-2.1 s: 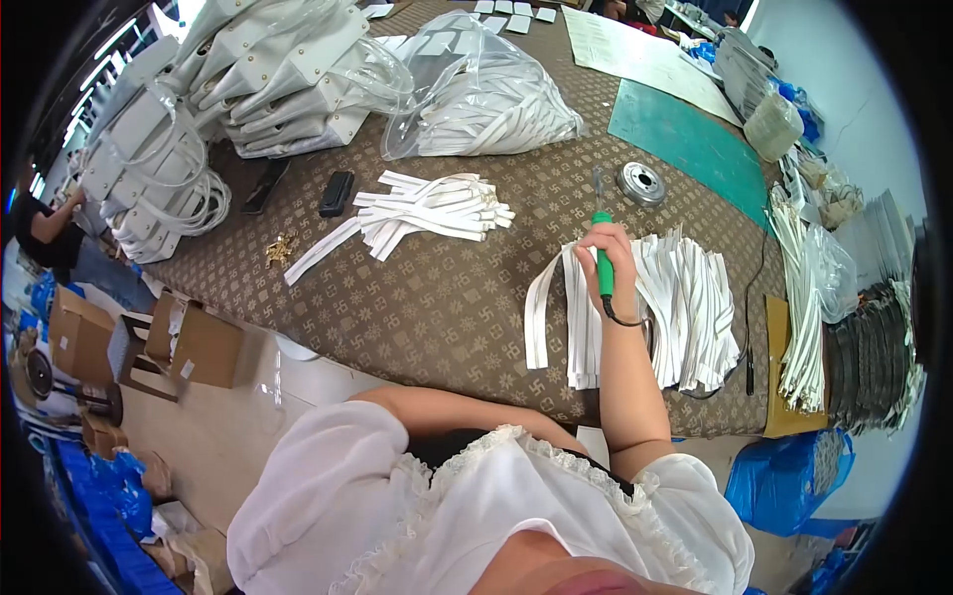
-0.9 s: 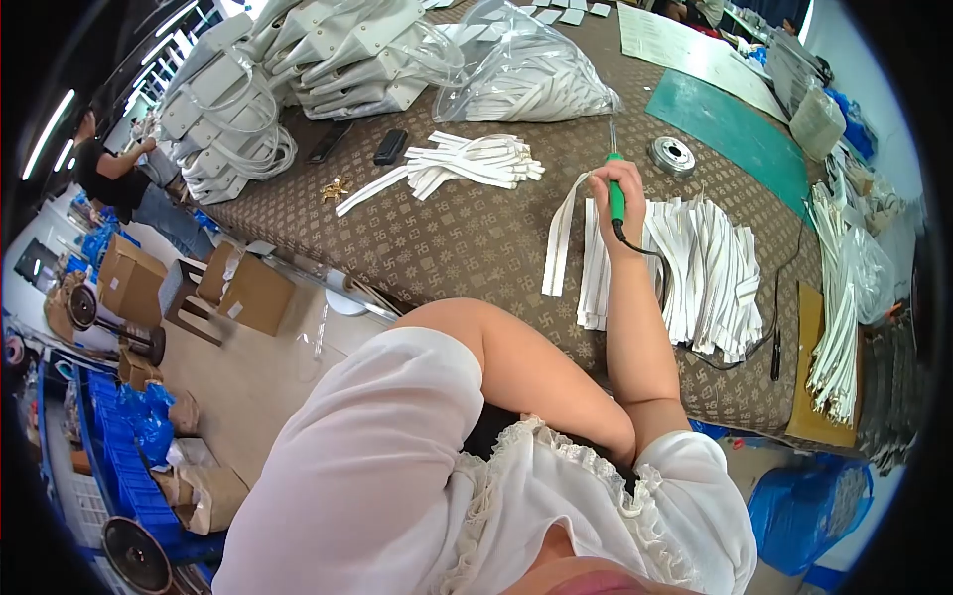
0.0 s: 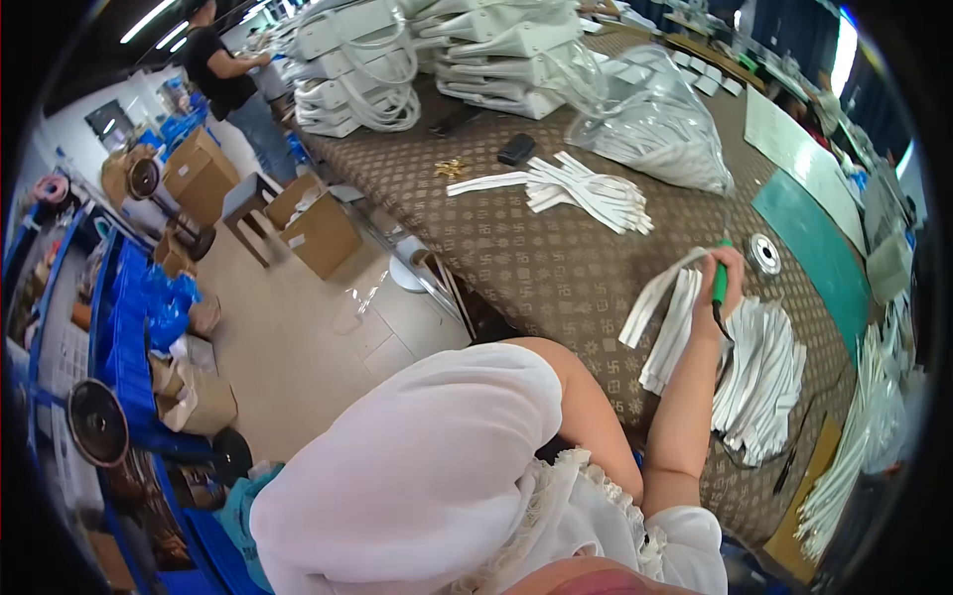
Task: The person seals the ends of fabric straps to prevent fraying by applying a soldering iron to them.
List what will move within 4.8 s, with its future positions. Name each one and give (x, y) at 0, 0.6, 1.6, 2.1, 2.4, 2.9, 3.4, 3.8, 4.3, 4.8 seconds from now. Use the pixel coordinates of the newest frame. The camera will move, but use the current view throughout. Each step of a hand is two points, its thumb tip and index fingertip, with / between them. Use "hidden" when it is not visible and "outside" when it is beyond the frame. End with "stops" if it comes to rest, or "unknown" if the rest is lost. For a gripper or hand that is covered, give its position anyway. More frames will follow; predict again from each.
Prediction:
white zipper strap: (652, 292) hidden (668, 284) (690, 286) (697, 287) (697, 287) (687, 286) (678, 281) (662, 282) (663, 276)
left hand: (575, 463)/(584, 469) (582, 462)/(591, 466) (575, 525)/(578, 532) (558, 529)/(557, 534) (555, 531)/(554, 536) (552, 532)/(555, 534) (571, 530)/(576, 529) (599, 487)/(596, 487) (679, 258)/(684, 242) (671, 258)/(675, 255)

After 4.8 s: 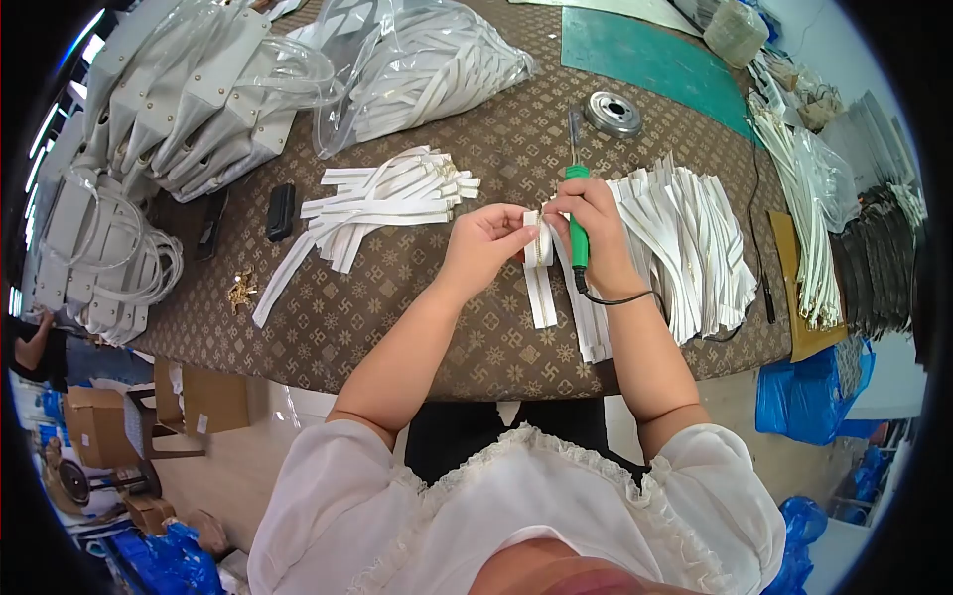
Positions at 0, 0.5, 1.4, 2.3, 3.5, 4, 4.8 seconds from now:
green-handled soldering iron: (576, 190) (575, 190) (571, 196) (572, 201) (561, 208) (614, 183) (616, 208)
white zipper strap: (538, 259) (536, 263) (537, 265) (535, 266) (537, 268) (516, 243) (505, 248)
left hand: (533, 230)/(534, 219) (532, 232)/(536, 227) (526, 222)/(529, 211) (529, 223)/(529, 215) (530, 227)/(514, 200) (479, 193)/(460, 176) (480, 196)/(462, 176)
right hand: (556, 217)/(556, 209) (549, 219)/(551, 210) (547, 220)/(552, 214) (545, 226)/(545, 214) (542, 226)/(546, 220) (645, 191)/(625, 177) (672, 200)/(645, 204)

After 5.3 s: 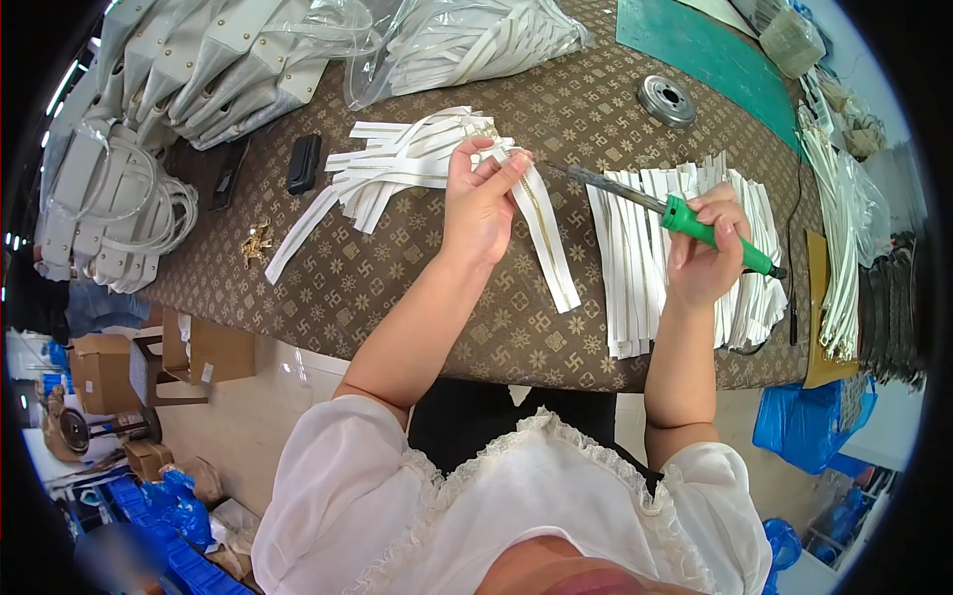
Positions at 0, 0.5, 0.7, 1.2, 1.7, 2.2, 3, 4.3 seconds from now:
green-handled soldering iron: (673, 214) (671, 213) (670, 213) (674, 212) (666, 216) (667, 217) (669, 217) (618, 194)
white zipper strap: (543, 228) (548, 228) (547, 228) (533, 228) (534, 234) (535, 235) (543, 234) (562, 261)
left hand: (522, 160)/(493, 140) (525, 163)/(501, 144) (527, 164)/(504, 144) (512, 149)/(494, 135) (519, 156)/(513, 149) (530, 163)/(525, 158) (522, 160)/(518, 156) (595, 229)/(579, 189)
right hand: (732, 223)/(703, 221) (729, 222)/(702, 220) (729, 220)/(701, 220) (731, 218)/(702, 217) (720, 217)/(694, 221) (720, 220)/(695, 224) (724, 220)/(698, 223) (601, 220)/(605, 212)

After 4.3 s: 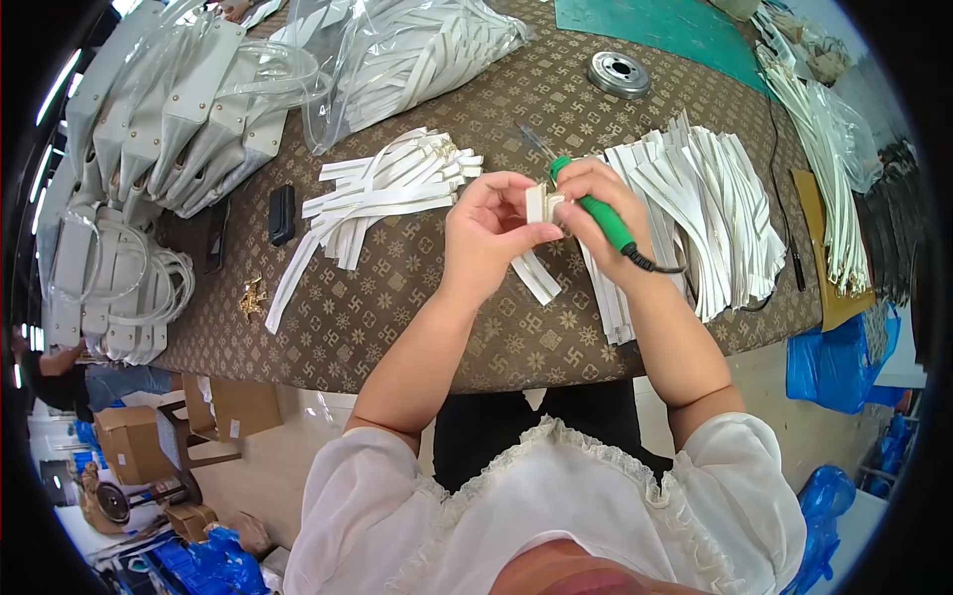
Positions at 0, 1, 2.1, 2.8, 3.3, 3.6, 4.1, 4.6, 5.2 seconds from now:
green-handled soldering iron: (569, 180) (570, 195) (580, 186) (583, 186) (586, 190) (574, 208) (604, 179) (590, 183) (585, 179)
white zipper strap: (527, 260) (539, 255) (527, 269) (520, 253) (521, 280) (520, 299) (518, 211) (529, 207) (486, 197)
left hand: (553, 221)/(529, 185) (533, 216)/(539, 207) (536, 207)/(526, 193) (527, 203)/(526, 199) (538, 223)/(535, 216) (544, 243)/(536, 236) (502, 215)/(493, 203) (575, 234)/(587, 239) (532, 217)/(517, 187)
right hand: (558, 211)/(560, 201) (553, 213)/(556, 208) (553, 208)/(562, 200) (564, 199)/(564, 197) (563, 213)/(566, 204) (561, 231)/(560, 221) (586, 190)/(599, 188) (574, 196)/(580, 192) (570, 193)/(569, 185)

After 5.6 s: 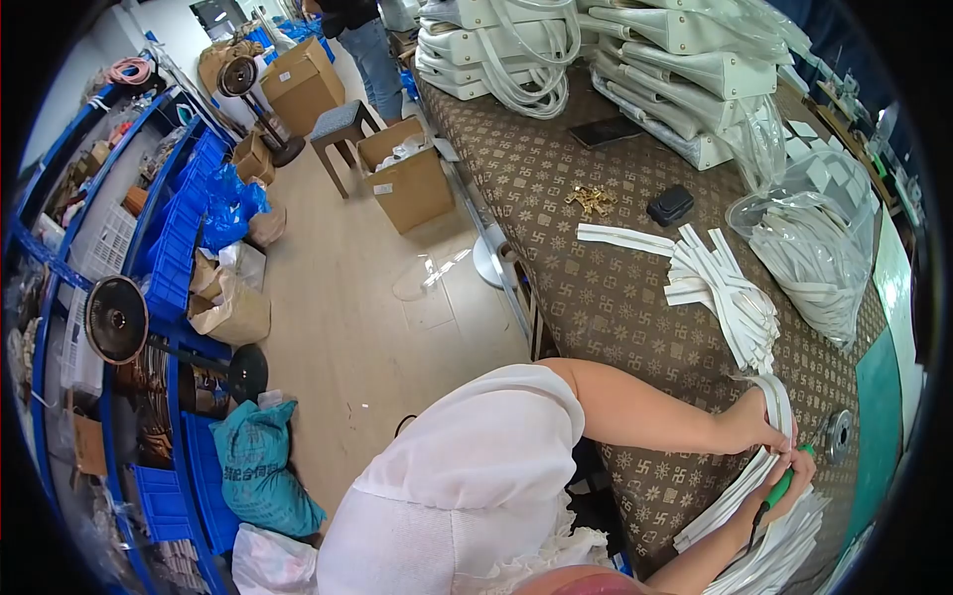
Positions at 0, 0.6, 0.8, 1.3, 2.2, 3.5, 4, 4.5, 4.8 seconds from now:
green-handled soldering iron: (798, 464) (824, 514) (800, 520) (791, 497) (812, 505) (804, 493) stops
white zipper strap: (776, 399) (771, 366) (764, 393) (759, 417) (772, 375) (765, 383) stops
left hand: (782, 448)/(790, 429) (780, 418)/(777, 412) (747, 448)/(751, 441) (733, 468)/(737, 459) (773, 426)/(784, 394) (769, 431)/(772, 423) stops
right hand: (788, 458)/(792, 456) (833, 528)/(831, 517) (831, 514)/(826, 508) (820, 484)/(807, 490) (835, 518)/(828, 514) (829, 503)/(823, 501) stops

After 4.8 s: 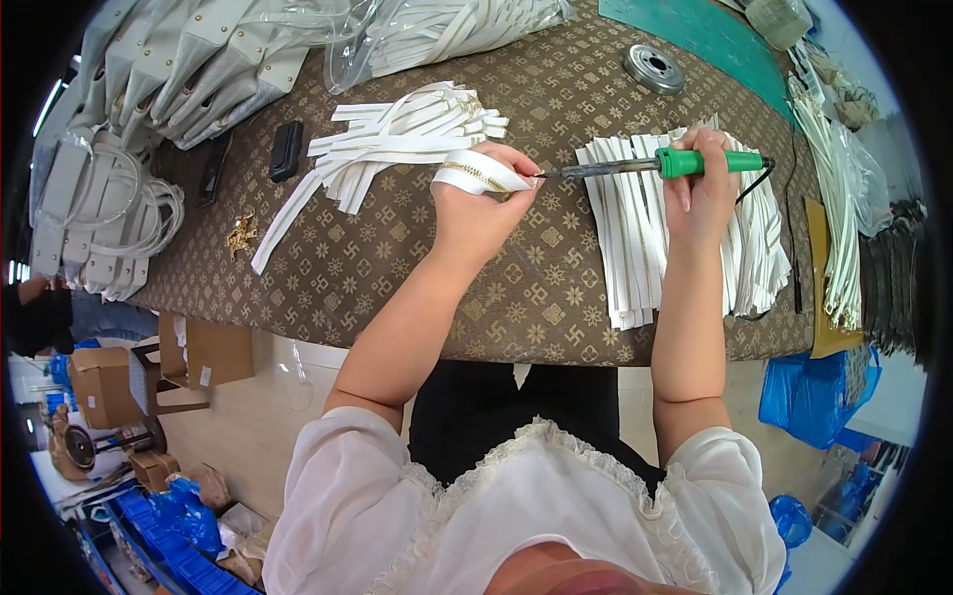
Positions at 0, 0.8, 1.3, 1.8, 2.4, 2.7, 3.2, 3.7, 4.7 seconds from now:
green-handled soldering iron: (666, 162) (706, 143) (702, 137) (688, 156) (622, 144) (614, 149) (620, 147) (624, 144) (620, 151)
white zipper strap: (468, 171) (384, 134) hidden hidden hidden hidden hidden hidden hidden
white zipper strap: hidden (603, 237) (603, 237) (594, 234) (549, 254) (547, 256) (548, 254) (576, 247) (600, 236)
left hand: (539, 180)/(528, 180) (434, 98)/(455, 96) (597, 177)/(567, 148) (572, 154)/(567, 157) (572, 183)/(567, 178) (573, 187)/(561, 180) (570, 188)/(564, 182) (576, 183)/(579, 178) (575, 169)/(580, 155)
right hand: (709, 136)/(699, 143) (748, 138)/(730, 141) (745, 135)/(715, 128) (672, 136)/(667, 114) (600, 171)/(600, 163) (594, 176)/(592, 170) (601, 179)/(599, 169) (596, 174)/(601, 163) (597, 165)/(602, 159)

